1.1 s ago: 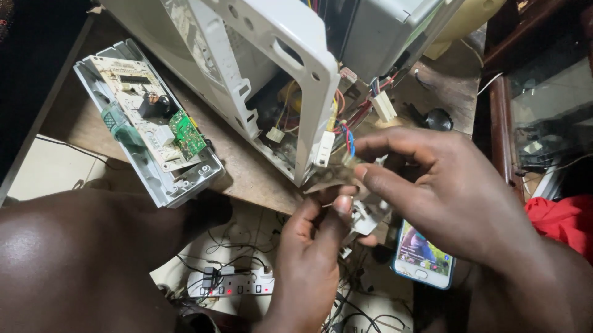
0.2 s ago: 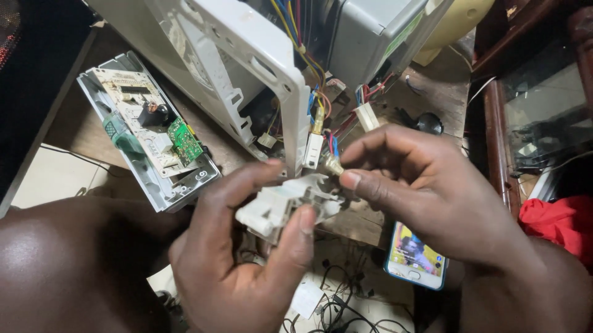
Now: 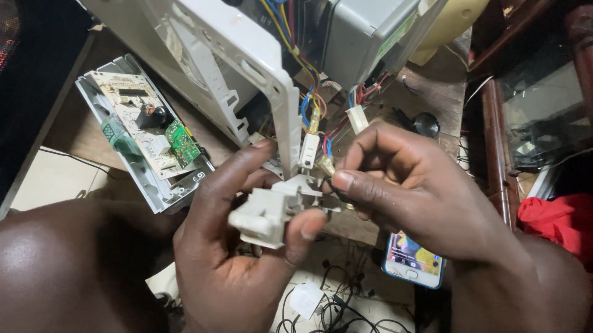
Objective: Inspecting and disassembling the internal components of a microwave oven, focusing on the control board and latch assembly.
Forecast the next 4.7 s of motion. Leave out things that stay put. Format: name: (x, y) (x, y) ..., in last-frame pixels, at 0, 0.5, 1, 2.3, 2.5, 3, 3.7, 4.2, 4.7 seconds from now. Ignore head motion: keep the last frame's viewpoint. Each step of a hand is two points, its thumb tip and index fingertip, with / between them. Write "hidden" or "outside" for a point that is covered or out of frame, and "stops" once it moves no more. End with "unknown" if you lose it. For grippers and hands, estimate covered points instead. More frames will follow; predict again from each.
white plastic latch bracket: (278, 211) (289, 215) (315, 215) (291, 211) (286, 213) (280, 215) (294, 215) (301, 217) (336, 213)
black wired microswitch: (334, 186) (333, 178) (366, 157) (322, 198) (315, 201) (311, 198) (336, 187) (329, 196) (354, 194)
left hand: (319, 225)/(263, 153) (287, 211)/(287, 183) (353, 241)/(308, 184) (328, 224)/(287, 187) (324, 226)/(289, 188) (313, 220)/(280, 190) (323, 225)/(294, 193) (327, 228)/(308, 194) (331, 237)/(328, 184)
right hand: (344, 184)/(346, 178) (350, 211)/(323, 162) (354, 176)/(355, 142) (332, 209)/(322, 182) (330, 215)/(317, 189) (335, 205)/(319, 181) (355, 182)/(336, 161) (338, 201)/(327, 171) (364, 192)/(357, 146)

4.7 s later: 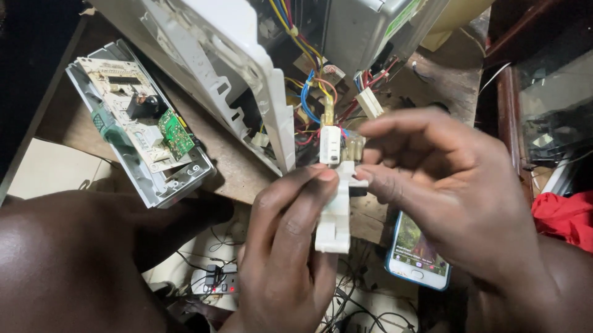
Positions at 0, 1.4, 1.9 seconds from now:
white plastic latch bracket: (337, 208) (234, 213) (232, 214)
black wired microswitch: (358, 188) (335, 181) (303, 181)
left hand: (331, 232)/(329, 176) (157, 185)/(214, 130) (165, 165)/(224, 127)
right hand: (368, 185)/(362, 136) (343, 188)/(338, 164) (326, 194)/(325, 167)

